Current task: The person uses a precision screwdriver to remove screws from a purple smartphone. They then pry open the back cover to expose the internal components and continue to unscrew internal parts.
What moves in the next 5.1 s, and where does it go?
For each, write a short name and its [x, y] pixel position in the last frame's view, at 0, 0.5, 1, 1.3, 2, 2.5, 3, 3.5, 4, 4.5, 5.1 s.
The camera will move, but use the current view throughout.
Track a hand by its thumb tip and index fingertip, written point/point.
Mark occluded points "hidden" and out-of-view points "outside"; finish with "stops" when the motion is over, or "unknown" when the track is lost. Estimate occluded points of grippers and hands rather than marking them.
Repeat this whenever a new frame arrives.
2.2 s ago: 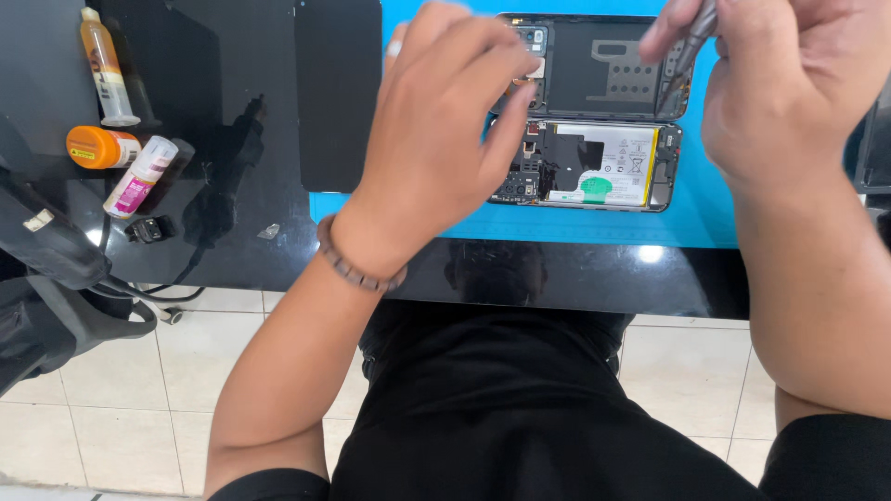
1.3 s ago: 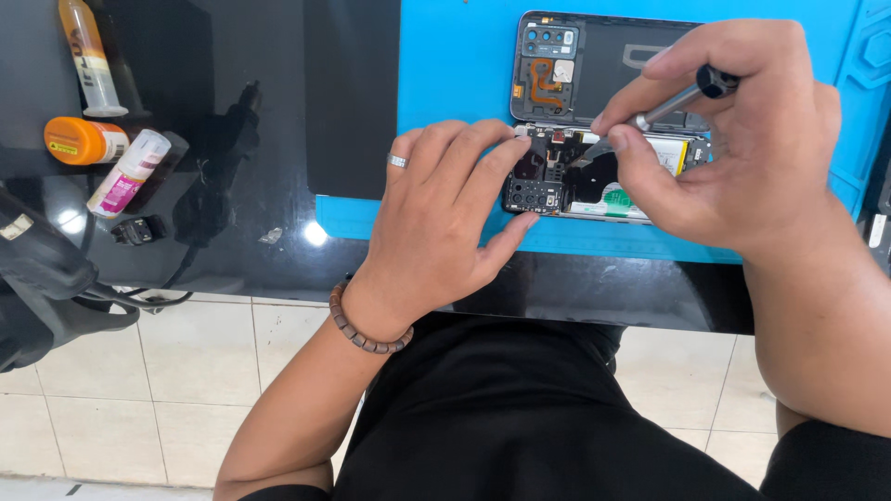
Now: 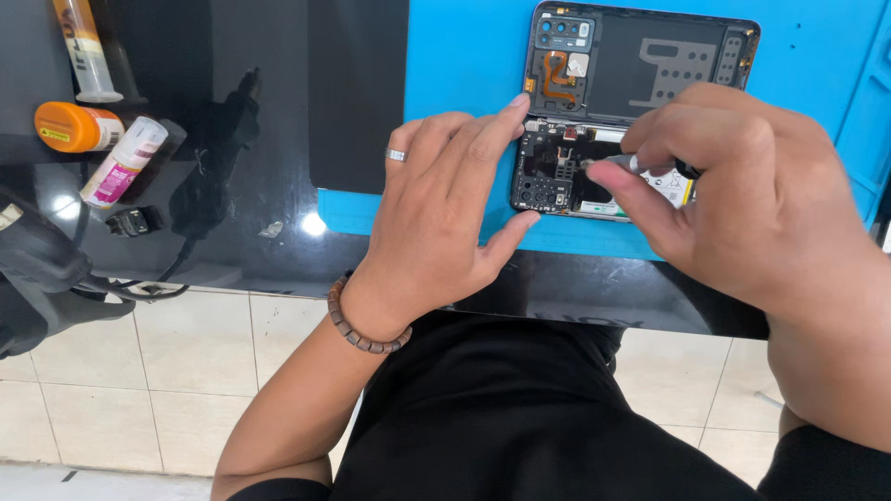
silver precision screwdriver: [629, 164] [629, 164] [642, 157] [639, 155] [644, 159] [649, 154] [726, 107] [826, 77] [653, 167] [643, 176] [619, 225]
left hand: [544, 210]/[520, 106] [542, 210]/[525, 108] [541, 208]/[528, 115] [524, 197]/[517, 163] [530, 188]/[523, 156] [529, 187]/[525, 161] [592, 178]/[589, 137] [602, 52]/[582, 69] [547, 210]/[559, 113] [541, 214]/[544, 134] [537, 216]/[536, 136]
right hand: [599, 179]/[674, 140] [612, 173]/[658, 142] [614, 176]/[674, 119] [612, 163]/[669, 125] [591, 194]/[672, 130] [600, 178]/[675, 114] [671, 115]/[779, 65] [760, 64]/outside [612, 180]/[659, 137] [608, 180]/[651, 139] [606, 244]/[645, 216]

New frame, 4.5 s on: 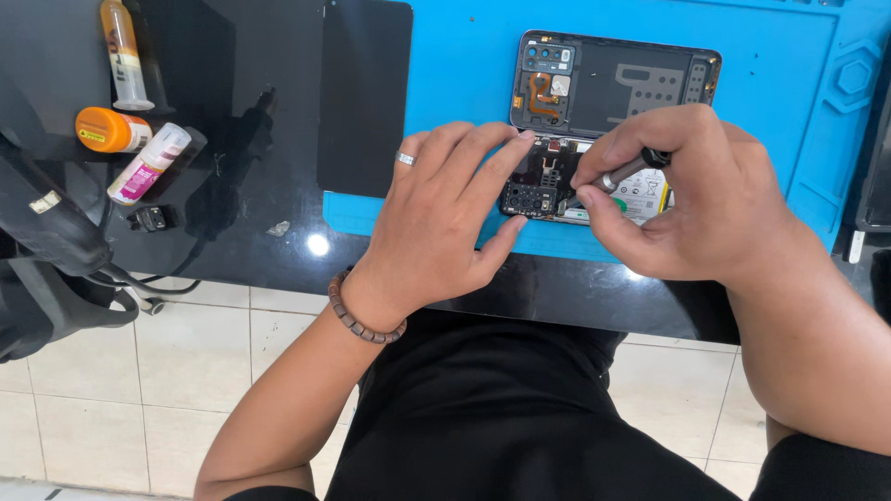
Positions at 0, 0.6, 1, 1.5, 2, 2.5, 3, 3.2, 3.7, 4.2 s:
silver precision screwdriver: [615, 177] [594, 219] [592, 224] [569, 232] [596, 220] [598, 217] [599, 216] [606, 209] [612, 208] [686, 173]
left hand: [526, 213]/[527, 139] [523, 215]/[520, 141] [521, 217]/[519, 144] [521, 216]/[519, 143] [520, 215]/[519, 144] [520, 215]/[518, 142] [523, 217]/[521, 143] [522, 217]/[522, 142] [523, 217]/[524, 142] [576, 210]/[565, 189]
right hand: [585, 181]/[621, 144] [584, 238]/[614, 209] [582, 235]/[604, 217] [566, 238]/[583, 225] [576, 231]/[621, 210] [576, 230]/[620, 211] [587, 230]/[621, 202] [565, 244]/[634, 194] [574, 225]/[610, 193] [643, 180]/[752, 153]

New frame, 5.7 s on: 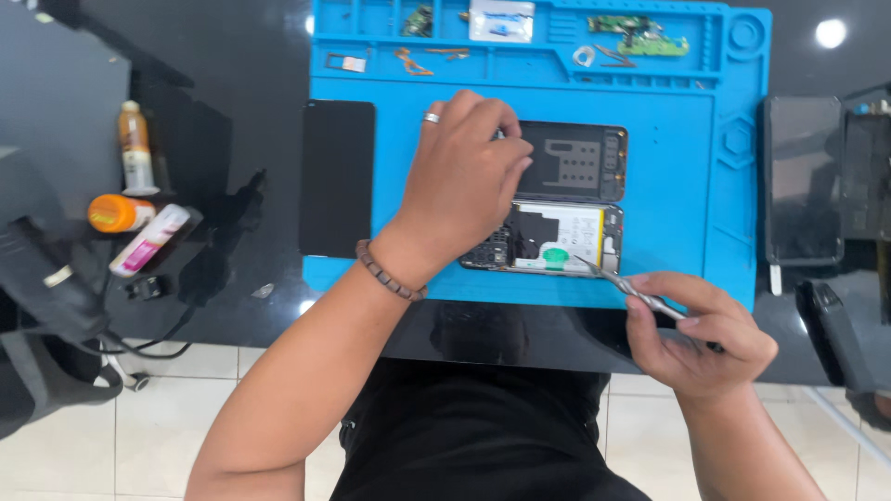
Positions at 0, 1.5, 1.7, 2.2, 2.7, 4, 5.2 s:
silver precision screwdriver: [649, 299] [518, 200] [526, 197] [561, 207] [554, 252] [493, 262] [503, 267]
left hand: [526, 158]/[518, 163] [458, 278]/[446, 245] [457, 271]/[445, 242] stops
right hand: [632, 308]/[697, 328] [507, 197]/[542, 177] [514, 192]/[550, 176] [543, 197]/[587, 183] [535, 250]/[571, 236] [482, 283]/[509, 263] [484, 285]/[517, 258]

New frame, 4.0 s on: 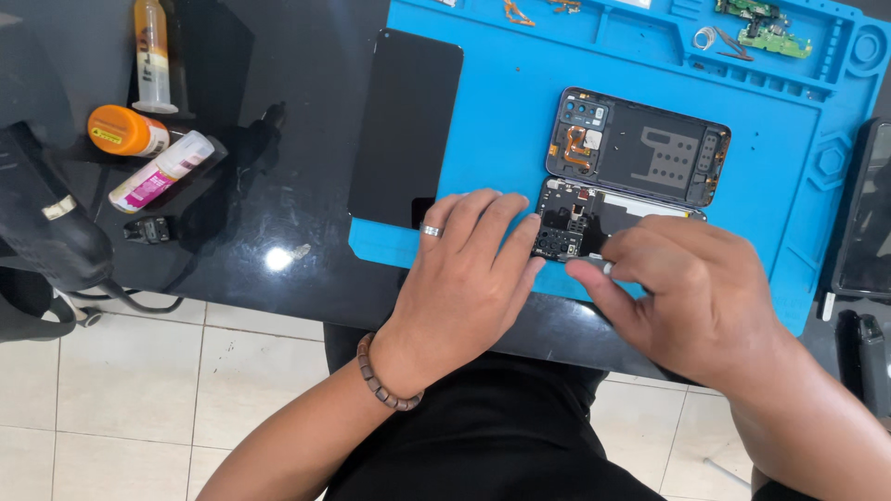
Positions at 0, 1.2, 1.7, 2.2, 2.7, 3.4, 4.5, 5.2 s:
silver precision screwdriver: [601, 257] [609, 264] [616, 252] [725, 231] [835, 188] [622, 236] [566, 268] [591, 255]
left hand: [540, 251]/[533, 222] [541, 253]/[534, 221] [547, 260]/[539, 226] [598, 226]/[581, 241] [623, 157]/[606, 158] [538, 269]/[539, 227] [538, 254]/[530, 226] [539, 251]/[529, 224]
right hand: [576, 278]/[630, 264] [577, 279]/[633, 257] [592, 261]/[628, 242] [684, 220]/[789, 223] [796, 152]/outside [591, 233]/[656, 216] [565, 283]/[577, 270] [539, 277]/[618, 244]

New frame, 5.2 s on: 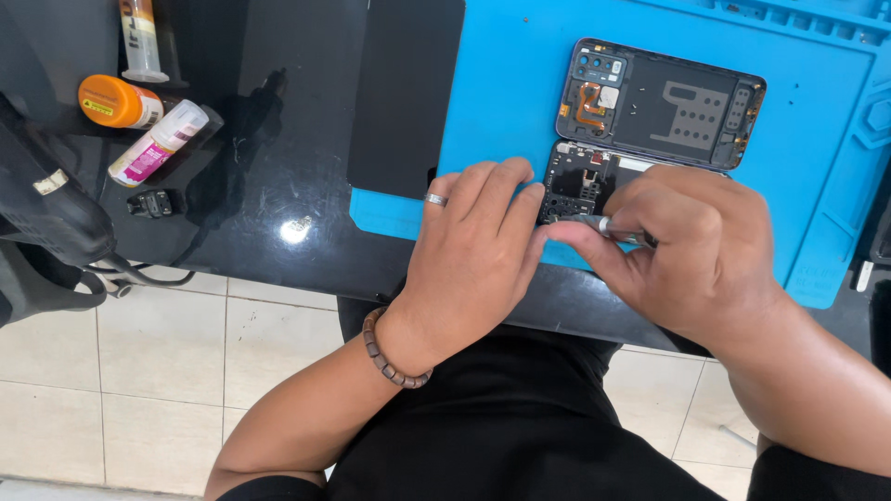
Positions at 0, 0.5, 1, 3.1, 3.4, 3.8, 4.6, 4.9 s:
silver precision screwdriver: [603, 224] [601, 229] [588, 233] [612, 242] [610, 242] [613, 239] [622, 239] [619, 235]
SIM card tray: outside outside outside outside outside outside [613, 196] [627, 268]
left hand: [548, 221]/[538, 193] [548, 221]/[537, 195] [552, 223]/[536, 196] outside outside unknown
right hand: [547, 248]/[632, 212] [549, 239]/[627, 249] [573, 249]/[609, 246] [580, 246]/[638, 236] [581, 247]/[638, 237] [583, 246]/[640, 234] [596, 247]/[648, 234] [591, 244]/[647, 228]

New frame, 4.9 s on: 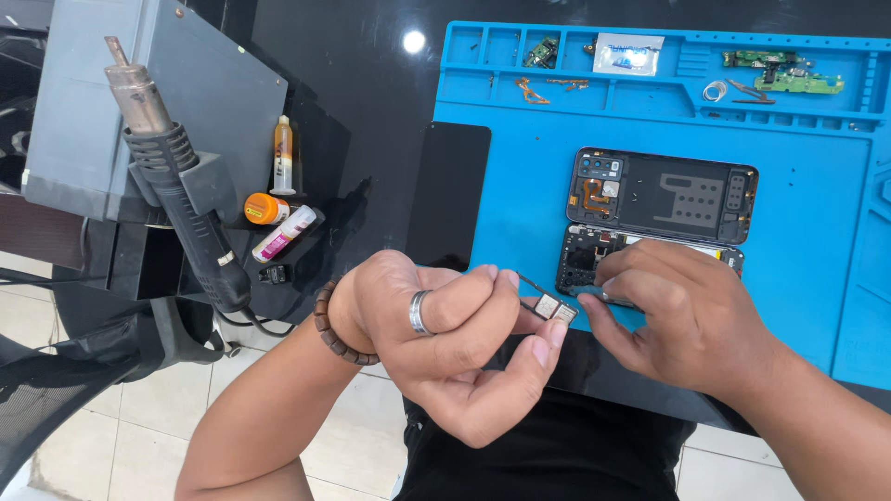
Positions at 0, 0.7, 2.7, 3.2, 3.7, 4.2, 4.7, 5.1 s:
silver precision screwdriver: [599, 294] [598, 296] [596, 293] [589, 300] [597, 294] [630, 276] [814, 216] [779, 240]
SIM card tray: [546, 302] [553, 310] [476, 89] hidden hidden hidden hidden hidden
left hand: [551, 322]/[550, 326] [548, 329]/[557, 326] [479, 77]/[469, 93] unknown
right hand: [581, 302]/[614, 286] [582, 302]/[616, 290] [577, 304]/[611, 279] [592, 309]/[601, 300] [578, 317]/[610, 284] [605, 285]/[653, 263] [783, 197]/[771, 202] [735, 219]/[786, 223]

